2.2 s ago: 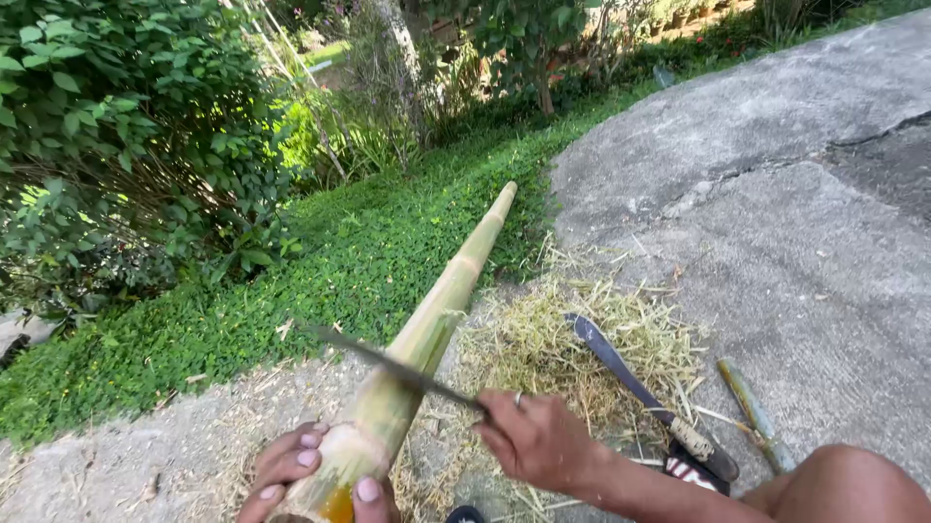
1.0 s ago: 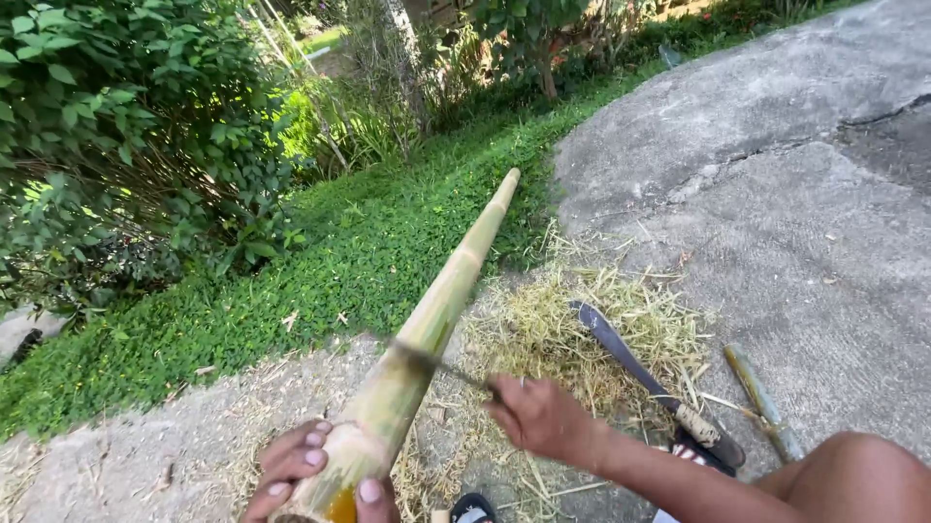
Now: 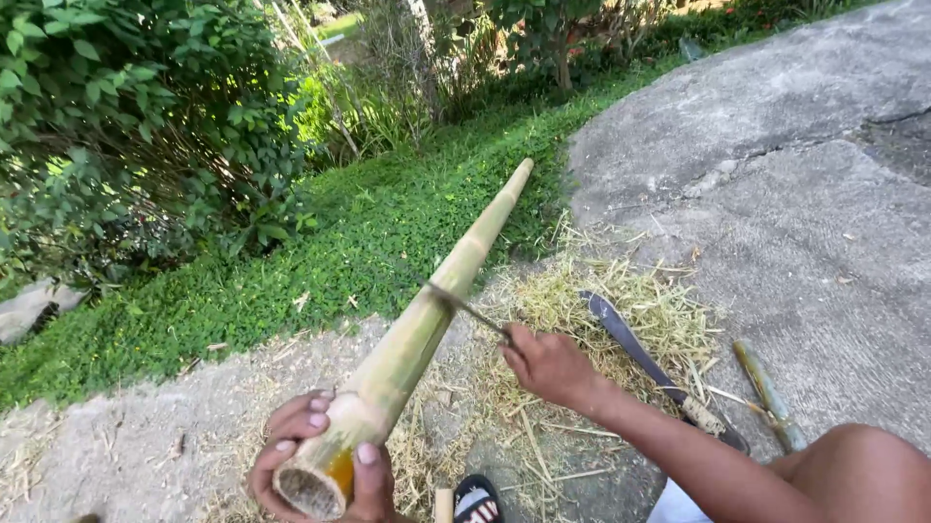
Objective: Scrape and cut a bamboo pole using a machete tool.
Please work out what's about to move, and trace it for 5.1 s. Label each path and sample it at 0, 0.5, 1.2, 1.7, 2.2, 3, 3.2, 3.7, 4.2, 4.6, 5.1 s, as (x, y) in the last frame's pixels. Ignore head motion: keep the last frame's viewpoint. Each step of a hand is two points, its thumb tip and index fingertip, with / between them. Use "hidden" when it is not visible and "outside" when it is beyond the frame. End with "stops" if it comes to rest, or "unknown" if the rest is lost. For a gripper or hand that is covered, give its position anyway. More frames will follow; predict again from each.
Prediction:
pointed machete knife: (458, 304) (419, 334) (406, 346) (421, 342) (461, 284) (379, 373) (373, 379) (424, 311) (356, 388) (413, 350) (389, 358)
left hand: (366, 439)/(296, 444) (365, 445)/(294, 443) (358, 436)/(294, 442) (357, 445)/(293, 452) (351, 433)/(285, 439) (349, 447)/(279, 459) (333, 447)/(265, 457) (353, 437)/(282, 452) (344, 434)/(278, 449) (343, 436)/(278, 450) (328, 440)/(267, 446)
right hand: (501, 366)/(509, 363) (493, 386)/(497, 374) (486, 388)/(492, 383) (480, 400)/(484, 391) (509, 335)/(514, 334) (460, 421)/(462, 399) (457, 432)/(456, 419) (479, 371)/(480, 354) (455, 433)/(456, 408) (464, 390)/(469, 383) (460, 398)/(463, 387)

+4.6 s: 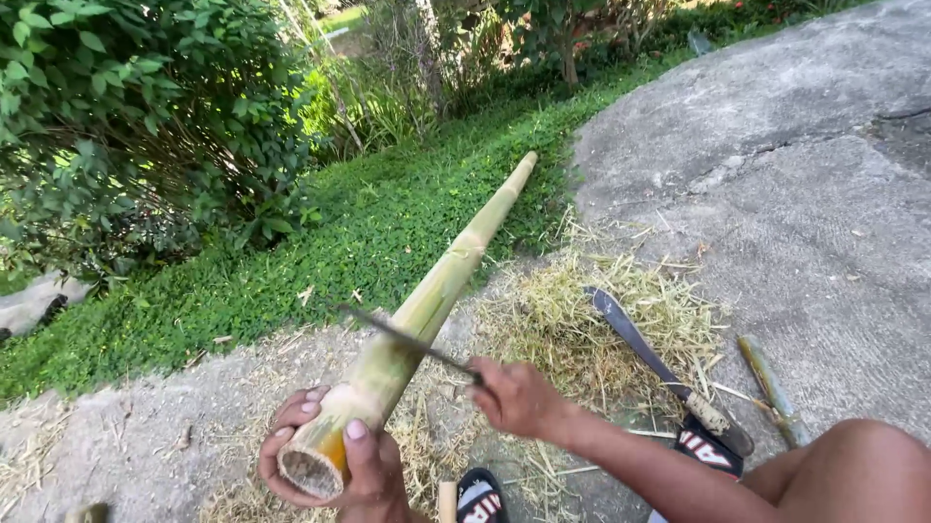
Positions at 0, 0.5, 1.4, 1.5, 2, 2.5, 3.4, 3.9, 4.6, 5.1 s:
pointed machete knife: (419, 346) (395, 353) (404, 321) (380, 368) (441, 289) (426, 328) (407, 339) (470, 274) (466, 280) (465, 268)
left hand: (352, 425)/(289, 437) (337, 428)/(278, 433) (327, 424)/(278, 435) (343, 422)/(284, 434) (338, 424)/(280, 436) (346, 429)/(282, 438) (336, 441)/(272, 451) (332, 446)/(280, 458) (341, 451)/(287, 456) (344, 450)/(288, 451)
right hand: (469, 385)/(474, 379) (465, 393)/(468, 383) (468, 377)/(474, 362) (460, 406)/(464, 381) (486, 338)/(491, 340) (476, 374)/(477, 367) (477, 364)/(479, 360) (505, 326)/(508, 331) (504, 326)/(512, 332) (507, 318)/(513, 325)

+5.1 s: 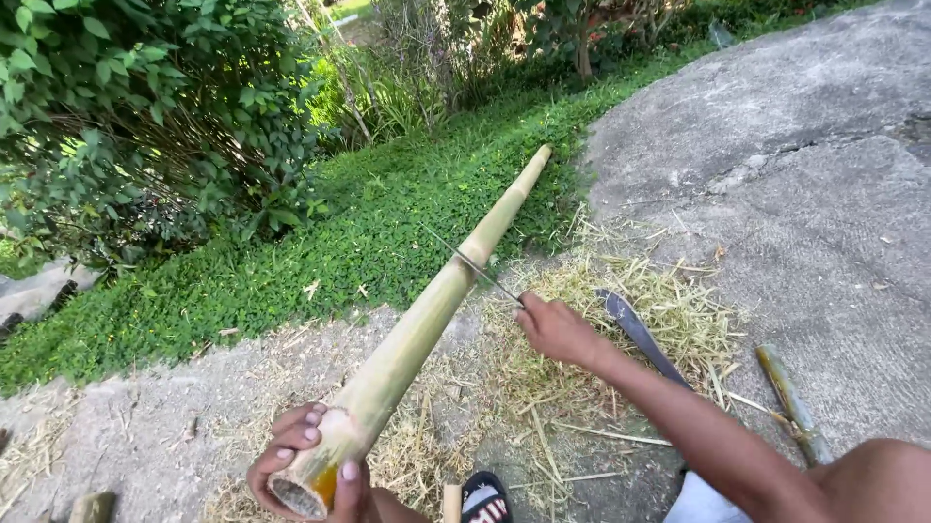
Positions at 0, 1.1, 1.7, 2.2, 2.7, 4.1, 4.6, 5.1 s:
pointed machete knife: (474, 266) (421, 337) (413, 366) (408, 335) (481, 285) (394, 390) (465, 301) (460, 299)
left hand: (348, 454)/(291, 455) (347, 431)/(290, 449) (355, 438)/(293, 450) (344, 427)/(279, 440) (345, 423)/(287, 435) (348, 455)/(312, 446) (326, 460)/(291, 459) (322, 467)/(296, 465)
right hand: (516, 318)/(521, 326) (473, 400)/(474, 400) (484, 385)/(480, 386) (480, 377)/(480, 376) (514, 336)/(514, 344) (477, 409)/(480, 417) (498, 348)/(500, 367) (501, 334)/(508, 358)

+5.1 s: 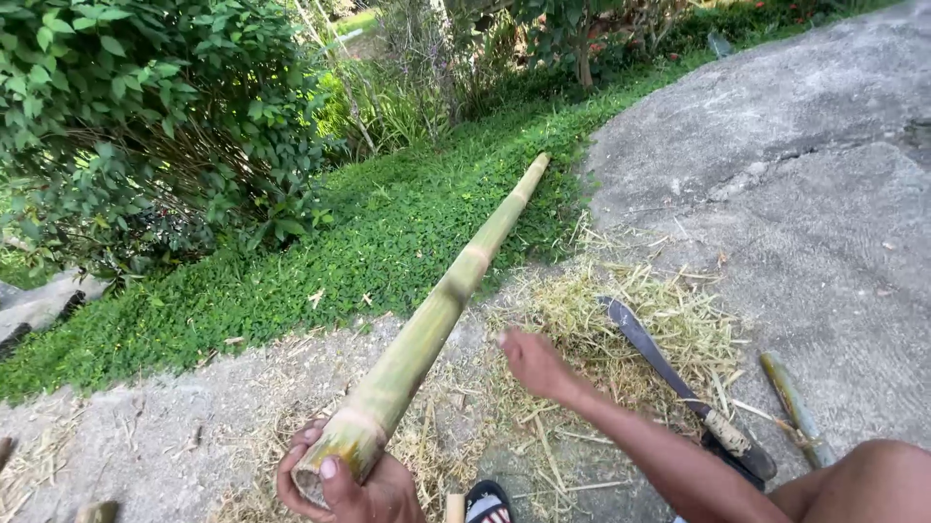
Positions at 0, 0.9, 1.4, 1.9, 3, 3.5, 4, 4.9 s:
long bamboo pole: (448, 298) (439, 300) (433, 297) (435, 297) (415, 308) (444, 292) (447, 290) (441, 295)
pointed machete knife: (463, 299) (371, 416) (449, 323) (464, 291) (594, 346) (416, 364) (402, 364) (389, 375)
left hand: (328, 461)/(303, 459) (279, 486)/(292, 455) (288, 474)/(296, 445) (292, 519)/(277, 454) (241, 504)/(218, 509) (352, 444)/(292, 451) (361, 436)/(313, 443) (346, 445)/(293, 450)
right hand: (503, 334)/(510, 357) (458, 426)/(466, 434) (478, 350)/(480, 369) (497, 328)/(496, 350) (601, 405)/(606, 391) (480, 406)/(472, 393) (476, 395)/(483, 390) (465, 405)/(469, 383)

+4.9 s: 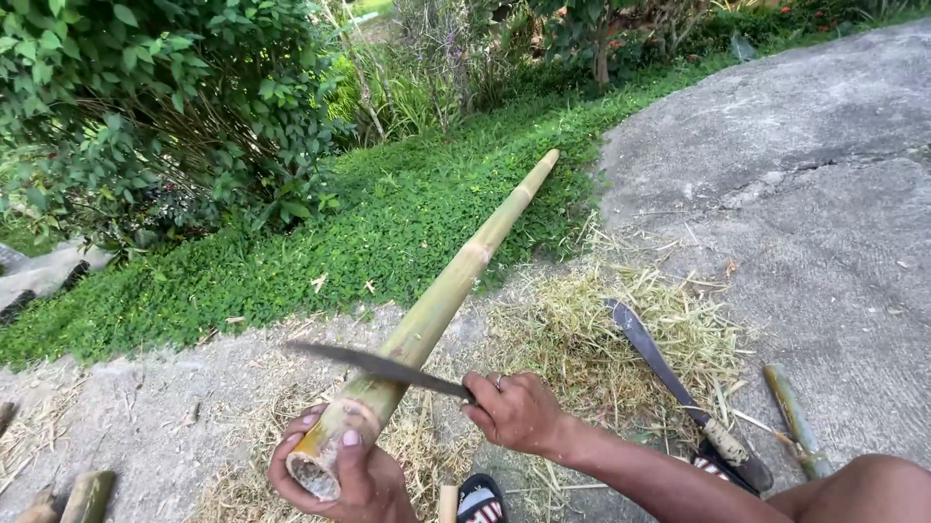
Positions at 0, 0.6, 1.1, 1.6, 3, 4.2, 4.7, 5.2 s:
long bamboo pole: (448, 292) (453, 293) (450, 294) (447, 299) (452, 316) (464, 315) stops
pointed machete knife: (390, 369) (456, 313) (433, 331) (439, 334) hidden (454, 384) (488, 320) (478, 342)
left hand: (345, 438)/(291, 440) (360, 442)/(307, 447) (359, 442)/(305, 449) (353, 447)/(305, 449) (379, 474)/(332, 473) (418, 506)/(381, 482) stops
right hand: (465, 403)/(469, 382) (495, 348)/(496, 347) (485, 368)/(487, 362) (487, 373)/(488, 368) (549, 349)/(548, 354) (515, 416)/(527, 428) (533, 349)/(536, 363) (520, 370)/(531, 386)

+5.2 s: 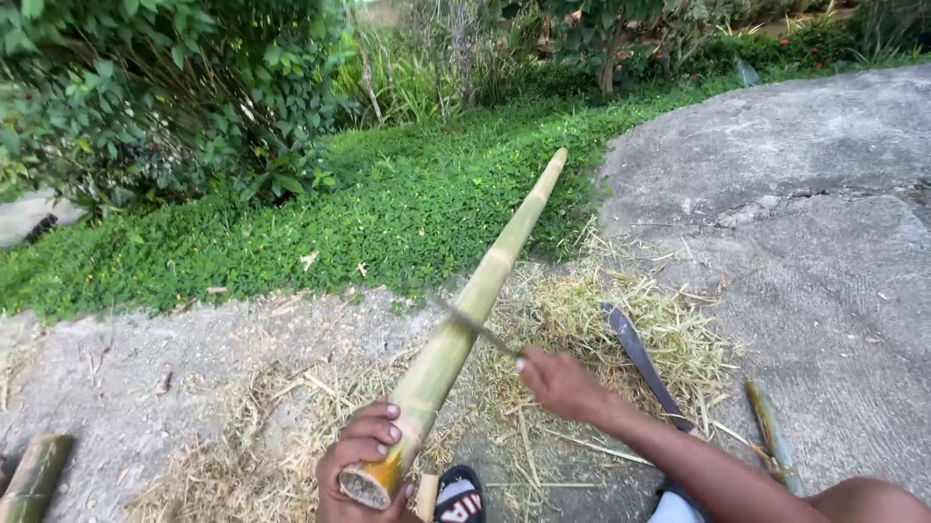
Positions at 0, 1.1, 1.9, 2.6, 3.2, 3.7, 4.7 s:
pointed machete knife: (480, 328) (484, 328) (425, 402) (481, 317) (465, 326) (451, 330) (494, 305)
left hand: (412, 481)/(383, 451) (417, 501)/(392, 470) (404, 488)/(377, 455) (400, 482)/(374, 450) (397, 476)/(368, 441) (388, 474)/(362, 437) (399, 475)/(373, 434)
right hand: (521, 360)/(529, 377) (527, 356)/(537, 373) (502, 405)/(512, 419) (520, 358)/(522, 370) (513, 364)/(517, 376) (509, 365)/(517, 380) (532, 347)/(533, 363)

